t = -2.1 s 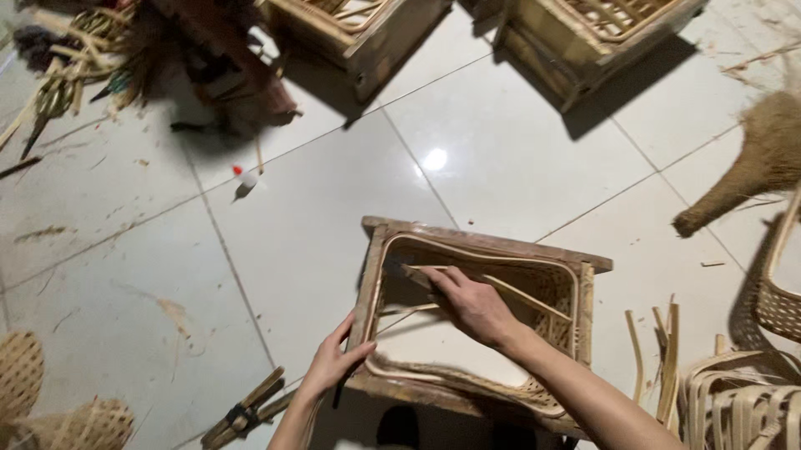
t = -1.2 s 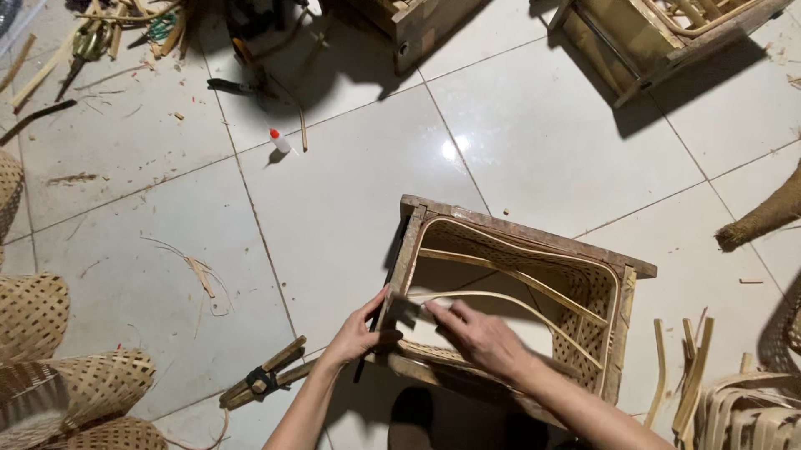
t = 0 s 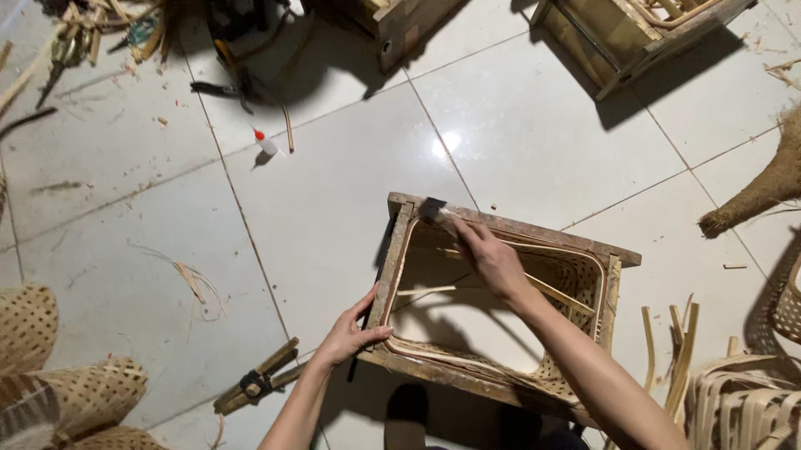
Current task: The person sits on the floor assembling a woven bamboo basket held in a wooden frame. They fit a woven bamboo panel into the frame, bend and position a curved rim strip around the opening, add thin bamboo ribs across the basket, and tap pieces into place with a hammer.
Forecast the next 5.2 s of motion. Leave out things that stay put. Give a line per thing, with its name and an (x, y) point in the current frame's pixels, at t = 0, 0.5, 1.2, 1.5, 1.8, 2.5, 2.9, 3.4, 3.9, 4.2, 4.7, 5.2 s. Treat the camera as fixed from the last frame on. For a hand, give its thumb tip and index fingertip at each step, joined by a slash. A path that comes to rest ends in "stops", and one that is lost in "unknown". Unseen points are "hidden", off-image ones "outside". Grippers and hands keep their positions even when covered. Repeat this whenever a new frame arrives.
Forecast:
claw hammer with wooden handle: (461, 235) (663, 366) outside (700, 437) stops
thin bamboo rib: (651, 350) (651, 350) (651, 350) (672, 379) (676, 358) (574, 353) (560, 351) (553, 346) (557, 348) (552, 346) (549, 351) (558, 332)
thin bamboo rib: hidden hidden hidden hidden hidden (695, 378) (695, 378) (695, 378) (695, 378) (695, 378) (695, 378) (676, 365)
left hand: (392, 333)/(377, 284) (390, 298)/(374, 282) (470, 420)/(475, 380) (467, 433)/(469, 391) (471, 433)/(473, 394) (486, 433)/(483, 399) (488, 432)/(480, 399) (507, 260)/(511, 253) (502, 259)/(506, 254) (502, 256)/(506, 255) (502, 255)/(509, 252) (441, 428)/(441, 387)
right hand: (464, 246)/(456, 216) (632, 382)/(652, 370) outside (625, 370)/(643, 357) (645, 327)/(648, 318) (565, 277)/(550, 278) (551, 276)/(540, 280) (535, 274)/(537, 281) (534, 273)/(540, 277) (527, 277)/(531, 280) (519, 278)/(524, 279) (668, 325)/(700, 320)

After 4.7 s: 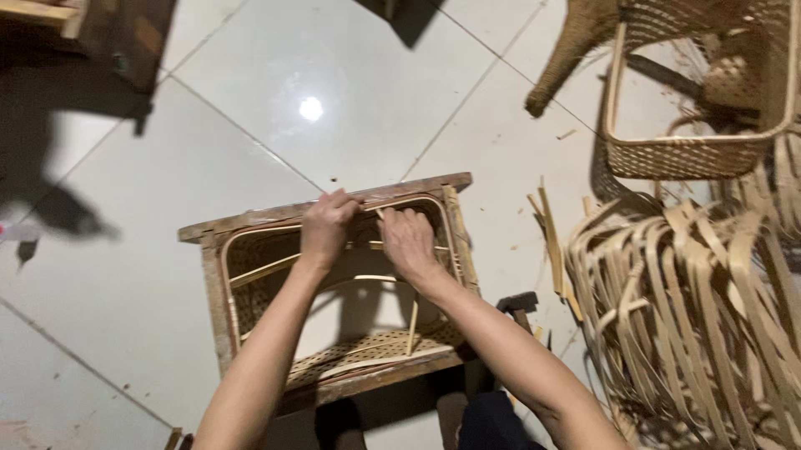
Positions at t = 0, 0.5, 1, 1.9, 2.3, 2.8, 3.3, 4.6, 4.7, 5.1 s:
thin bamboo rib: (416, 288) (409, 265) stops
thin bamboo rib: (553, 241) (546, 228) (435, 260) (387, 284) (376, 288) (370, 273) stops
thin bamboo rib: hidden hidden (550, 254) (550, 254) (550, 254) (554, 247) (362, 294) (361, 284) (356, 286) (340, 279)
left hand: (354, 210)/(360, 203) (370, 399)/(354, 363) (371, 388)/(357, 360) (328, 218)/(334, 208) (316, 224)/(331, 211) (301, 257)/(306, 239) (345, 387)/(329, 361) (296, 222)/(307, 208) (295, 221)/(307, 209) (260, 244)/(280, 224)
right hand: (384, 222)/(389, 221) (530, 197)/(550, 181) (443, 189)/(437, 186) (360, 228)/(366, 233) (353, 229)/(357, 221) (544, 215)/(555, 213) (372, 193)/(363, 202) (336, 227)/(344, 227) (333, 229)/(339, 225) (421, 209)/(416, 200)

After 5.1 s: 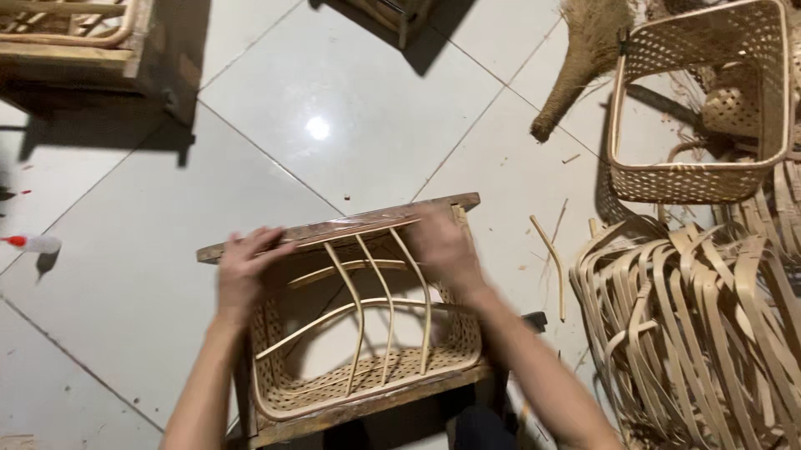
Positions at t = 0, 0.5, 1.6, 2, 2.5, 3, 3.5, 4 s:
claw hammer with wooden handle: (536, 328) (536, 328) (536, 328) (536, 328) (536, 328) (535, 339) (359, 255) (387, 230)
thin bamboo rib: (557, 262) (545, 231) (337, 300) (329, 306) (316, 306) stops
left hand: (272, 263)/(292, 244) (276, 252)/(270, 242) (286, 235)/(279, 229) (282, 240)/(276, 233) (244, 269)/(224, 246) (264, 376)/(241, 355) (275, 350)/(257, 325) (280, 356)/(258, 333)
right hand: (430, 231)/(425, 221) (529, 211)/(530, 196) (315, 247)/(326, 245) (309, 252)/(316, 247) (490, 280)/(484, 262) (531, 340)/(545, 329) (400, 255)/(391, 231) (421, 236)/(416, 205)

